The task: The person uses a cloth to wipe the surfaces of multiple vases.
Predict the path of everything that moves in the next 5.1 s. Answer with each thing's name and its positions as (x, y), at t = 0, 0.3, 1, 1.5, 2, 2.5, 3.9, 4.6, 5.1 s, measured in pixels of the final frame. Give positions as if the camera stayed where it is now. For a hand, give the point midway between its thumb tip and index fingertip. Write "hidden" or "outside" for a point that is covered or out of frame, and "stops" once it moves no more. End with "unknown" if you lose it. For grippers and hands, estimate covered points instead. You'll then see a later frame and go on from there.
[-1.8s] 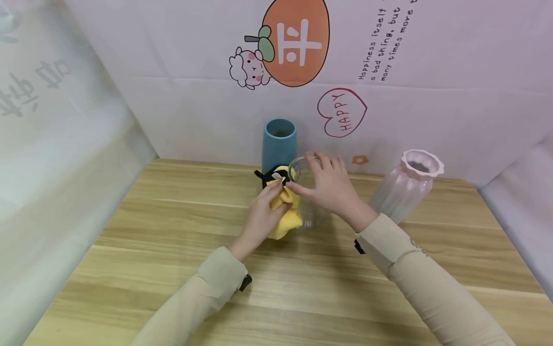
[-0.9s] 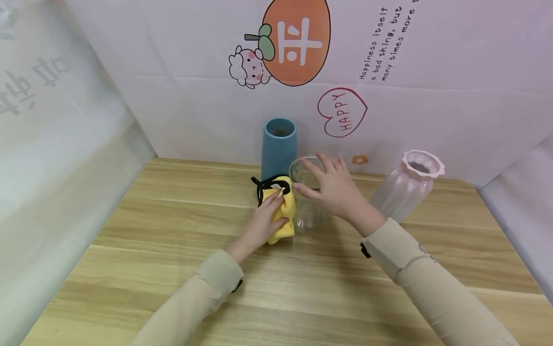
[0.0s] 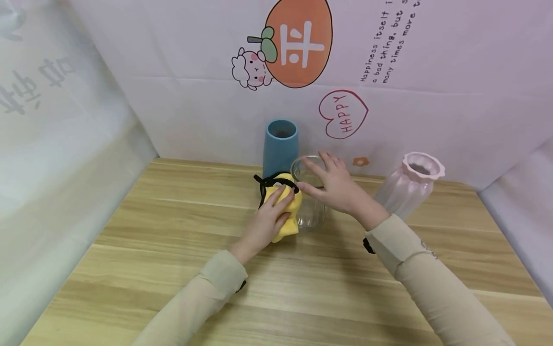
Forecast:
right hand: (306, 172) (306, 172) (310, 171) (312, 170) (311, 177) (308, 175) (317, 173) stops

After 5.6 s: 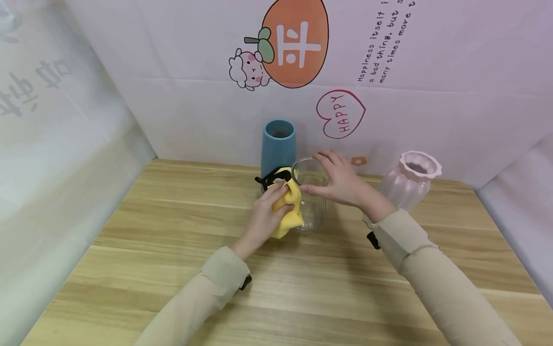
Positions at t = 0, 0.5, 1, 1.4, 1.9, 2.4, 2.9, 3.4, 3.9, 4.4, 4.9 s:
left hand: (296, 198) (299, 206) (295, 201) (304, 200) (298, 210) (299, 194) (303, 205) (299, 201) (302, 199) (301, 208) (300, 194)

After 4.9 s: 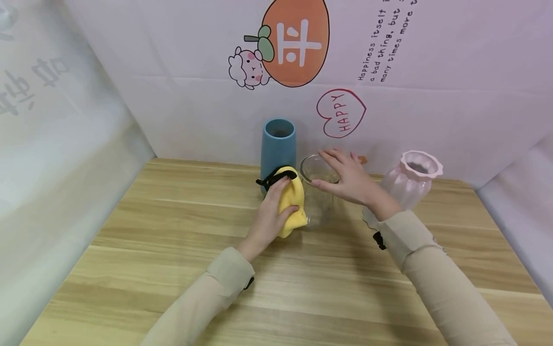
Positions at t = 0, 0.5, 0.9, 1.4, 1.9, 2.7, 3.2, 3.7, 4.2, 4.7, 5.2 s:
yellow cloth with black trim: (289, 202) (285, 205) (279, 210) (289, 204) (280, 213) (292, 205) (283, 212) (291, 204) (287, 208) (286, 209) (294, 203)
left hand: (300, 194) (301, 198) (294, 202) (304, 197) (300, 206) (309, 198) (301, 206) (302, 194) (304, 203) (301, 199) (310, 199)

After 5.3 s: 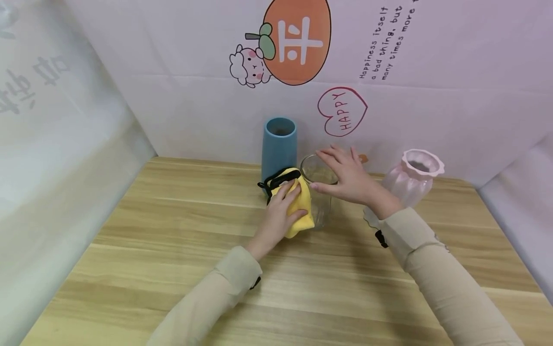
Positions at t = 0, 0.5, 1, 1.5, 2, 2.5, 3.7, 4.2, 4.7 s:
left hand: (310, 199) (301, 204) (309, 196) (303, 205) (299, 195) (308, 201) (310, 202) (301, 203) (308, 199)

